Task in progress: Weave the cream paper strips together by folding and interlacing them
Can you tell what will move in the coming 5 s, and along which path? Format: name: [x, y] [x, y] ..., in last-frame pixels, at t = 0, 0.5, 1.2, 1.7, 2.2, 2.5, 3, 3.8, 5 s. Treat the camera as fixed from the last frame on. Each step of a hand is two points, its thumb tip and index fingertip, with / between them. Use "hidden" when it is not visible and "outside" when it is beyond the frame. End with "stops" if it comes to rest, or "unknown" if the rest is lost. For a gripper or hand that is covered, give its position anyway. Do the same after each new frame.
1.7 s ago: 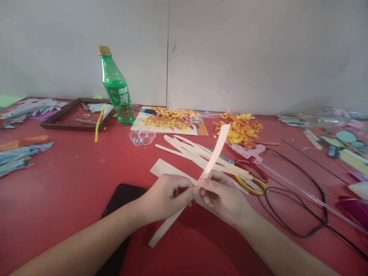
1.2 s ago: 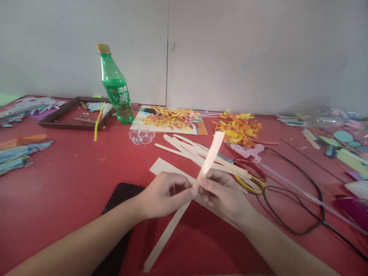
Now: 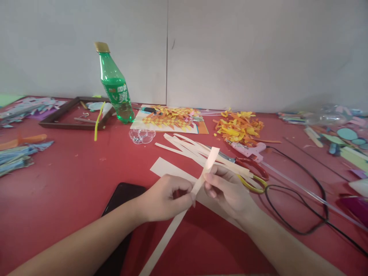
long cream paper strip: [180, 216] [175, 217] [172, 219] [173, 220] [170, 218] [185, 210] [220, 214] [219, 223] [215, 231]
left hand: [195, 196]/[190, 207] [197, 191]/[195, 204] [196, 190]/[191, 205] [195, 192]/[193, 209] [192, 186]/[191, 201] [200, 189]/[197, 202] [188, 168]/[187, 169] [196, 182]/[190, 182] [200, 187]/[195, 191]
right hand: [205, 173]/[211, 184] [198, 178]/[205, 190] [196, 181]/[198, 191] [201, 178]/[208, 188] [212, 161]/[212, 172] [203, 168]/[204, 182] [198, 179]/[205, 191] [196, 184]/[200, 188] [195, 186]/[201, 189]

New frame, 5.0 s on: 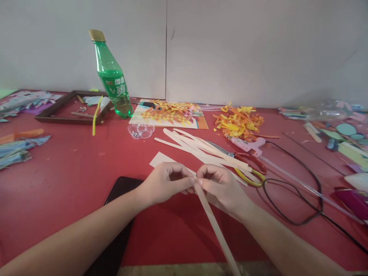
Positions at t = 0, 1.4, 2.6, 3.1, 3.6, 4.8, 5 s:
long cream paper strip: [214, 222] [211, 205] [183, 167] [198, 207] [224, 211] [216, 228] [216, 228]
left hand: [199, 180]/[195, 185] [191, 164]/[188, 170] [153, 140]/[147, 146] [203, 195]/[197, 198] [188, 161]/[181, 163] [198, 178]/[192, 180] [199, 178]/[192, 180]
right hand: [195, 180]/[200, 182] [197, 179]/[200, 181] [202, 181]/[205, 183] [200, 165]/[196, 171] [198, 177]/[203, 194] [196, 176]/[199, 180] [196, 177]/[199, 180]

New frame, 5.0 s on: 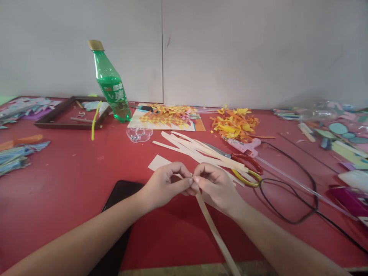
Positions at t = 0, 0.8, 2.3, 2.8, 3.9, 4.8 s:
long cream paper strip: [213, 228] [212, 228] [199, 191] [194, 185] [178, 166] [176, 165]
left hand: [196, 180]/[190, 182] [195, 179]/[189, 181] [191, 166]/[184, 170] [192, 168]/[186, 172] [190, 165]/[185, 172] [182, 161]/[182, 170]
right hand: [194, 178]/[197, 181] [193, 176]/[196, 181] [190, 175]/[196, 181] [190, 176]/[196, 181] [187, 173]/[195, 181] [187, 178]/[194, 181]

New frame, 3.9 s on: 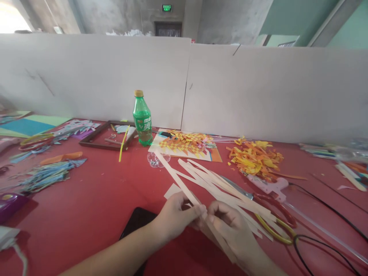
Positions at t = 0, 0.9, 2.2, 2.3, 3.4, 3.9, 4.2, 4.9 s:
long cream paper strip: [195, 202] [194, 202] [227, 252] [226, 254] [236, 266] [238, 266] [235, 267] [230, 273]
left hand: [209, 206]/[203, 211] [201, 201]/[199, 208] [200, 196]/[194, 198] [203, 200]/[197, 197] [210, 210]/[203, 196] [208, 208]/[199, 197] [209, 211]/[201, 200] [214, 220]/[203, 203]
right hand: [205, 213]/[213, 223] [205, 219]/[212, 224] [209, 214]/[206, 235] [216, 208]/[206, 226] [211, 217]/[211, 213] [210, 217]/[209, 210] [209, 218]/[208, 209] [212, 213]/[208, 208]

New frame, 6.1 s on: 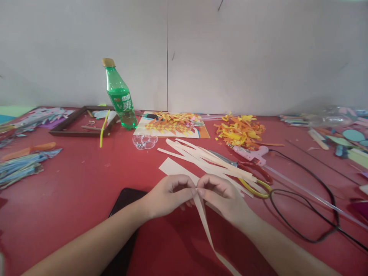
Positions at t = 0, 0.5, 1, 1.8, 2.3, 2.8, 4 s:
left hand: [200, 190]/[195, 200] [199, 196]/[195, 205] [200, 195]/[197, 204] [201, 193]/[198, 201] [199, 192]/[197, 201] [198, 187]/[195, 195] [198, 182]/[194, 193]
right hand: [197, 188]/[199, 194] [199, 196]/[202, 201] [200, 196]/[205, 201] [200, 191]/[203, 198] [201, 192]/[203, 200] [200, 190]/[204, 201] [203, 185]/[203, 191]

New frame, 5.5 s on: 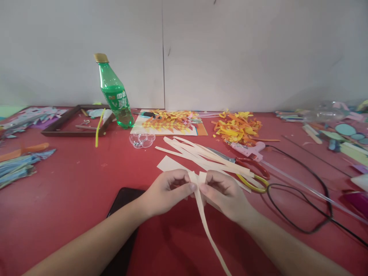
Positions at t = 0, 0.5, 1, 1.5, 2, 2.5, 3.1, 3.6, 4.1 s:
long cream paper strip: [205, 225] [208, 223] [204, 222] [207, 219] [203, 215] [203, 212] [200, 210] [199, 208] [197, 206]

